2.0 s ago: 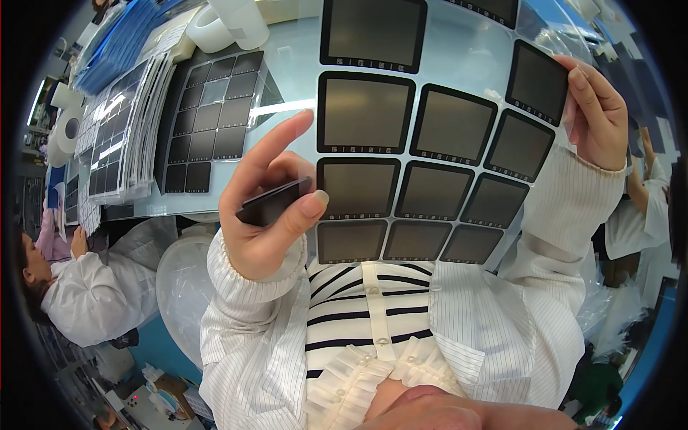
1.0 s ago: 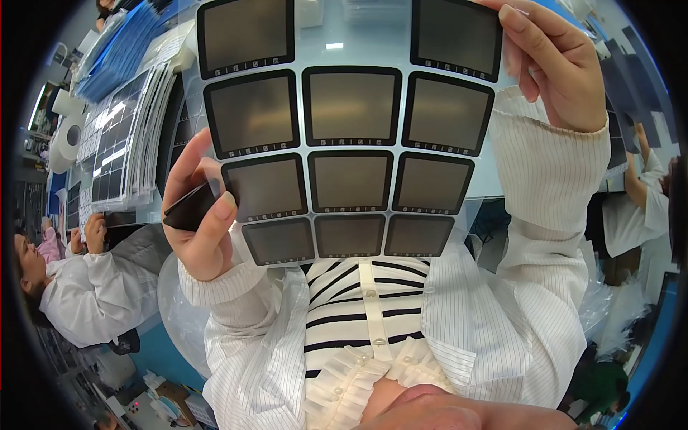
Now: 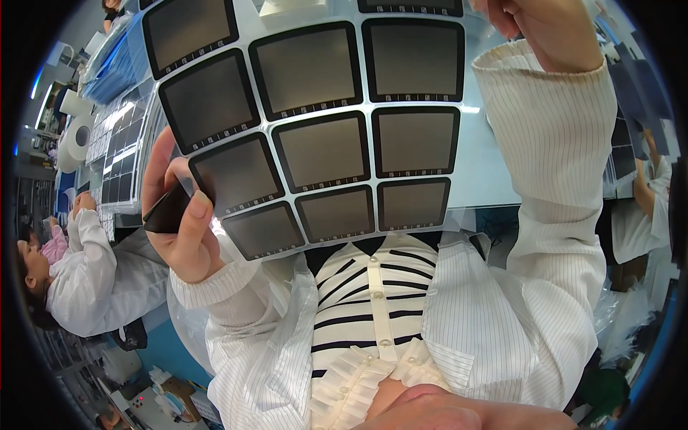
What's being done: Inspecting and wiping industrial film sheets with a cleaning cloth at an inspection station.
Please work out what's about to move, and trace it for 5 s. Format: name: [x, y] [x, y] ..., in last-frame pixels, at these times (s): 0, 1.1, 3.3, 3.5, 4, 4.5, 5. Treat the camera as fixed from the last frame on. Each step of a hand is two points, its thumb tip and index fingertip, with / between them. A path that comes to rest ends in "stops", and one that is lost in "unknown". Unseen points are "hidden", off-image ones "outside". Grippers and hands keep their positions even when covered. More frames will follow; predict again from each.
clear film sheet with dark panels: [306, 73] [301, 58] [351, 153] [352, 155] [348, 165] [347, 170] [342, 141]
small stack of dark panels: [168, 211] [170, 201] [258, 228] [255, 227] [250, 227] [252, 233] [257, 220]
left hand: [204, 197]/[167, 132] [214, 194]/[184, 105] [284, 219]/[278, 185] [278, 220]/[276, 184] [273, 219]/[271, 187] [275, 228]/[269, 192] [286, 218]/[278, 181]

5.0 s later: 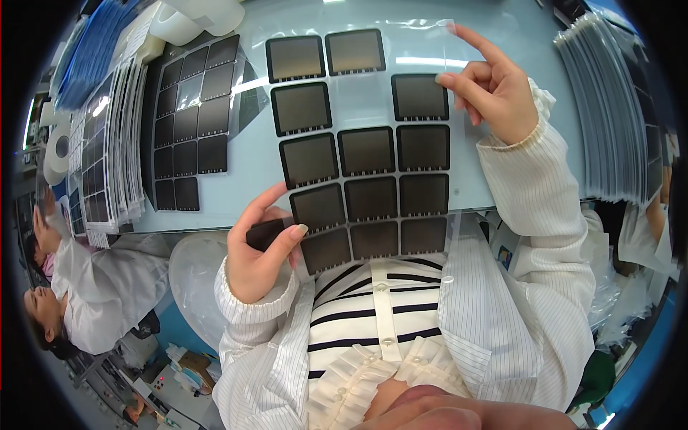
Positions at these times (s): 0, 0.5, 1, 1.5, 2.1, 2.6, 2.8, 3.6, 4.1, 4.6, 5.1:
clear film sheet with dark panels: [367, 152] [366, 145] [381, 153] stops
clear film sheet with dark panels and a gap: [189, 120] [189, 120] [189, 120] [189, 120] [199, 135] [201, 141] [203, 148] [213, 143] [210, 147] [204, 151] [164, 131]
small stack of dark panels: [265, 234] [253, 282] hidden hidden hidden hidden hidden hidden hidden hidden hidden
single dark film panel: [186, 195] [186, 195] [186, 195] [186, 195] [196, 203] [191, 208] [190, 200] [381, 97] stops
single dark film panel: [166, 195] [166, 195] [166, 195] [166, 195] [169, 206] [166, 206] [173, 207] [172, 208] [174, 213] [168, 211] [146, 207]
left hand: [299, 230]/[284, 184] [265, 298]/[284, 287] [169, 217]/[188, 192] [168, 247]/[164, 237] [190, 223]/[213, 221] [214, 214]/[222, 212] [213, 212]/[222, 209] [212, 235]/[189, 202] [167, 227]/[186, 227] [163, 229]/[180, 230] [150, 225]/[166, 219]
right hand: [448, 80]/[449, 31] [442, 84]/[452, 36] [451, 68]/[458, 40] [279, 198]/[251, 171] [254, 208]/[246, 206] [218, 232]/[199, 204] [217, 215]/[201, 203] [413, 109]/[401, 95] [402, 116]/[397, 98] [406, 111]/[396, 97] [173, 240]/[144, 201]

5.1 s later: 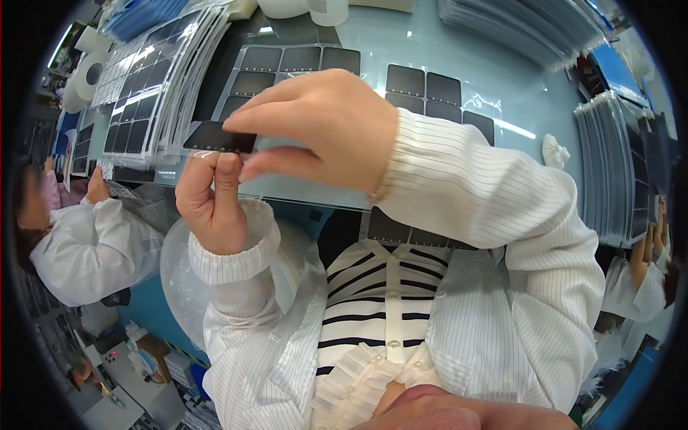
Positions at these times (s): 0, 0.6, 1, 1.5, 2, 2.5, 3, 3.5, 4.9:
clear film sheet with dark panels: [441, 113] [441, 113] [441, 113] [441, 113] [441, 113] [441, 113] [459, 141] [453, 128] [438, 122]
clear film sheet with dark panels and a gap: [282, 73] [290, 103] [284, 104] [283, 97] [280, 87] stops
single dark film panel: [219, 138] outside [487, 110] [462, 112] [453, 105] [453, 104] [472, 95] [476, 81] [479, 80]
crumpled white cleaning cloth: [555, 152] [555, 152] [555, 152] [555, 152] [555, 152] [555, 152] [547, 150] [541, 149] [415, 112]
left hand: [225, 153]/[236, 158] [216, 162]/[218, 171] [201, 158]/[167, 136] [291, 160]/[278, 122] [280, 142]/[270, 114] [351, 187]/[376, 158] [373, 183]/[382, 135] [378, 155]/[385, 120] [354, 174]/[361, 129]
right hand: [256, 172]/[240, 122] outside [510, 125]/[505, 106] [487, 125]/[484, 111] [485, 119]/[482, 104] [487, 117]/[481, 102] [519, 116]/[520, 88] [538, 146]/[546, 136] [416, 127]/[421, 110]

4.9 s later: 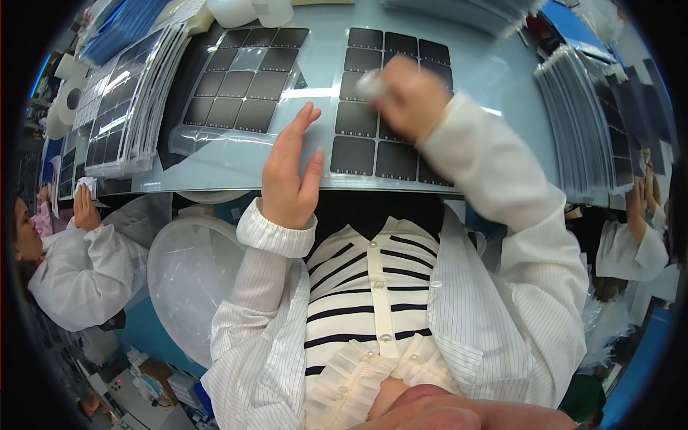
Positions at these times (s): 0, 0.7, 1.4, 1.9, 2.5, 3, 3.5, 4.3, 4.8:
crumpled white cleaning cloth: [370, 86] [340, 132] [355, 158] [459, 99] [467, 99] [414, 136] [436, 72] [369, 70] [361, 62]
left hand: [315, 154]/[314, 107] [298, 150]/[293, 107] [317, 154]/[329, 112] [319, 152]/[337, 113] [317, 155]/[335, 116] [311, 159]/[329, 119] [315, 156]/[333, 117] [315, 170]/[332, 132] [317, 175]/[335, 139]
right hand: [374, 101]/[377, 84] [336, 138]/[342, 121] [361, 161]/[370, 140] [454, 99]/[463, 89] [461, 94]/[469, 90] [416, 144]/[426, 130] [429, 81]/[444, 74] [373, 80]/[377, 69] [359, 68]/[367, 56]

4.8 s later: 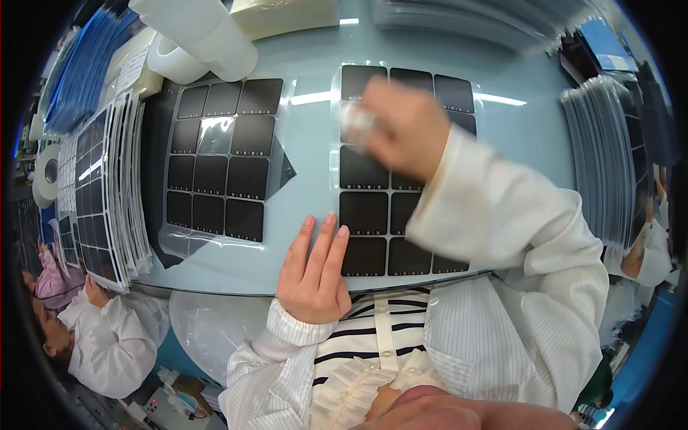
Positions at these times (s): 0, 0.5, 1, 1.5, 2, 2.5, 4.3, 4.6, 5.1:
crumpled white cleaning cloth: [358, 121] [350, 122] [357, 57] [340, 98] [436, 69] [394, 168] [467, 97] [465, 78] [429, 109]
right hand: [356, 131]/[364, 113] [347, 127]/[360, 114] [357, 64]/[364, 48] [339, 100]/[345, 86] [435, 73]/[441, 60] [400, 180]/[401, 164] [464, 111]/[469, 97] [452, 91]/[460, 78] [442, 105]/[446, 90]

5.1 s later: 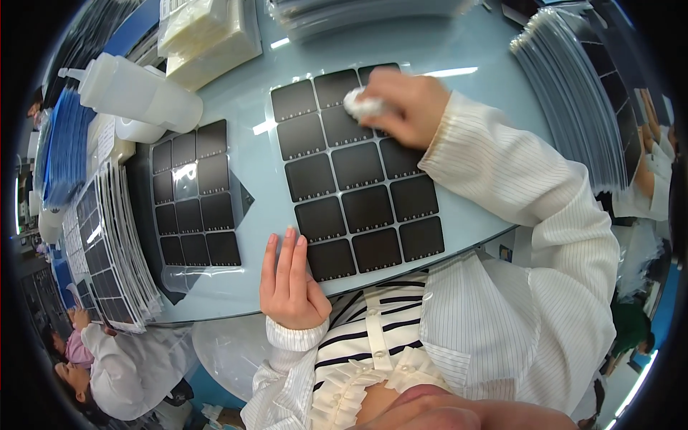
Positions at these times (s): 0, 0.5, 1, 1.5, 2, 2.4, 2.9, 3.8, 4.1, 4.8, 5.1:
crumpled white cleaning cloth: [364, 104] [407, 103] [390, 234] [386, 148] [321, 271] [298, 226] [358, 177] [480, 137] [503, 121] stops
left hand: [295, 279]/[298, 239] [296, 275]/[297, 235] [295, 270]/[297, 234] [297, 265]/[294, 233] [274, 268]/[267, 233] [242, 287]/[234, 255] [262, 281]/[262, 243] [267, 288]/[277, 247] [263, 286]/[277, 246] [269, 245]/[276, 209] [294, 221]/[262, 183]
right hand: [376, 97]/[377, 80] [400, 121]/[402, 106] [402, 209]/[405, 194] [371, 156]/[376, 136] [328, 257]/[321, 242] [299, 201]/[301, 178] [337, 177]/[346, 155] [465, 131]/[475, 117] [502, 108]/[514, 83] [442, 179]/[442, 151] [434, 179]/[430, 154]

